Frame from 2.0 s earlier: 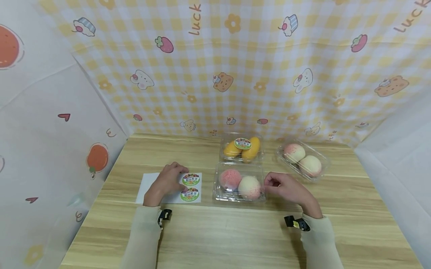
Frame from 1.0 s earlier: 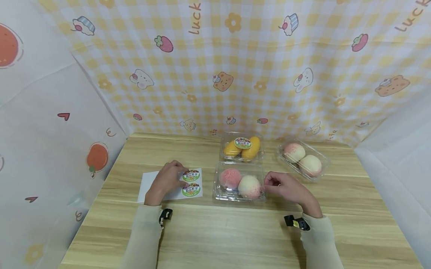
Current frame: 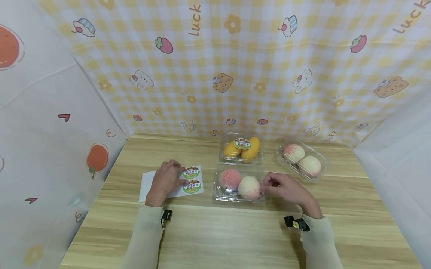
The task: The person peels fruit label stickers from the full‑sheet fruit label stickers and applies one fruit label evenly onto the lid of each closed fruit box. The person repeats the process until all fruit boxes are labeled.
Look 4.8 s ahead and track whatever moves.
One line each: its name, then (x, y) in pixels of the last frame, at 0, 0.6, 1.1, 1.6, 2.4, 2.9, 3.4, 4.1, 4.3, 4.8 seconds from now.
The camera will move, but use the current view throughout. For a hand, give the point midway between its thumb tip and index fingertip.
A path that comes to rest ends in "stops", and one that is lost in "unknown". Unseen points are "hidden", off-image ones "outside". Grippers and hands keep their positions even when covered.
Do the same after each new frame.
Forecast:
white sticker backing sheet: (172, 185) (173, 184) (179, 187) (181, 186) (205, 186) (226, 196) (236, 208) stops
oval fruit label sticker: (191, 173) (190, 173) (191, 170) (187, 164) (203, 167) (226, 179) (237, 190) stops
left hand: (183, 176) (184, 175) (187, 174) (187, 169) (206, 172) (229, 185) (243, 196) stops
right hand: (262, 190) (262, 190) (262, 190) (262, 190) (265, 181) (259, 174) (241, 185) stops

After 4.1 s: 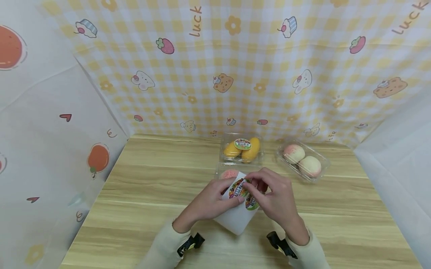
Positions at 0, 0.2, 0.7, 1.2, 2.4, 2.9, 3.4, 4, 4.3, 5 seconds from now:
white sticker backing sheet: (236, 206) (236, 206) (238, 208) (242, 211) (239, 206) (238, 207) (233, 204) (224, 196) (219, 192) (216, 190)
left hand: (244, 195) (244, 195) (244, 196) (232, 193) (230, 194) (228, 194) (227, 191) (223, 181) (219, 179) (213, 173)

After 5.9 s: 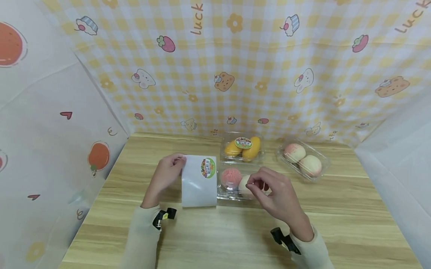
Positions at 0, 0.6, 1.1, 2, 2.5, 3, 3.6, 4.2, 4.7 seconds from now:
white sticker backing sheet: (199, 181) (177, 177) (170, 178) stops
oval fruit label sticker: (238, 186) (238, 185) (239, 183) (242, 180) stops
left hand: (183, 159) (151, 159) (139, 168) (135, 168) (164, 153) (209, 168) (229, 181) (230, 177) (230, 175)
right hand: (246, 187) (247, 186) (247, 186) (251, 183) (253, 182) (252, 182) (250, 182) (251, 180) (251, 177)

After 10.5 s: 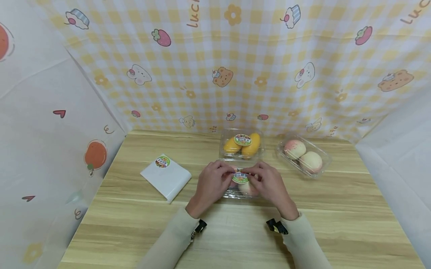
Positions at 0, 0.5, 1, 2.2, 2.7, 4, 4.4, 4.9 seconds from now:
oval fruit label sticker: (240, 176) (239, 176) (239, 176) (240, 176) (240, 176) (229, 173) (224, 172) (218, 170)
clear box with pink and cream peaches: (240, 182) (240, 182) (240, 182) (240, 182) (240, 181) (230, 179) (225, 178) (219, 177)
left hand: (232, 174) (232, 175) (228, 175) (216, 174) (217, 180) (206, 176) (201, 175) (195, 171)
right hand: (244, 175) (241, 177) (244, 176) (262, 176) (261, 183) (249, 183) (244, 183) (240, 183)

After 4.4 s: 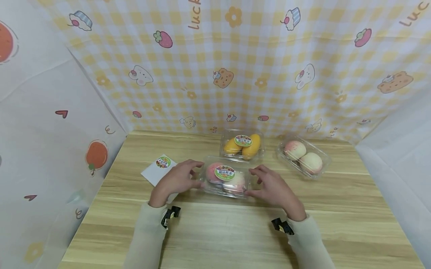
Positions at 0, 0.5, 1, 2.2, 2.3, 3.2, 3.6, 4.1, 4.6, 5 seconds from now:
oval fruit label sticker: (224, 173) (219, 171) (213, 168) (205, 164) (204, 163) (197, 157) (194, 155) (191, 153) (190, 150) (190, 149)
clear box with pink and cream peaches: (226, 179) (219, 178) (214, 175) (207, 171) (206, 171) (200, 164) (197, 162) (194, 160) (192, 157) (192, 155)
left hand: (202, 175) (195, 171) (189, 167) (184, 161) (183, 160) (177, 154) (173, 154) (170, 153) stops
right hand: (245, 183) (240, 184) (236, 185) (225, 187) (224, 186) (215, 179) (210, 178) (205, 173) (204, 167) (204, 165)

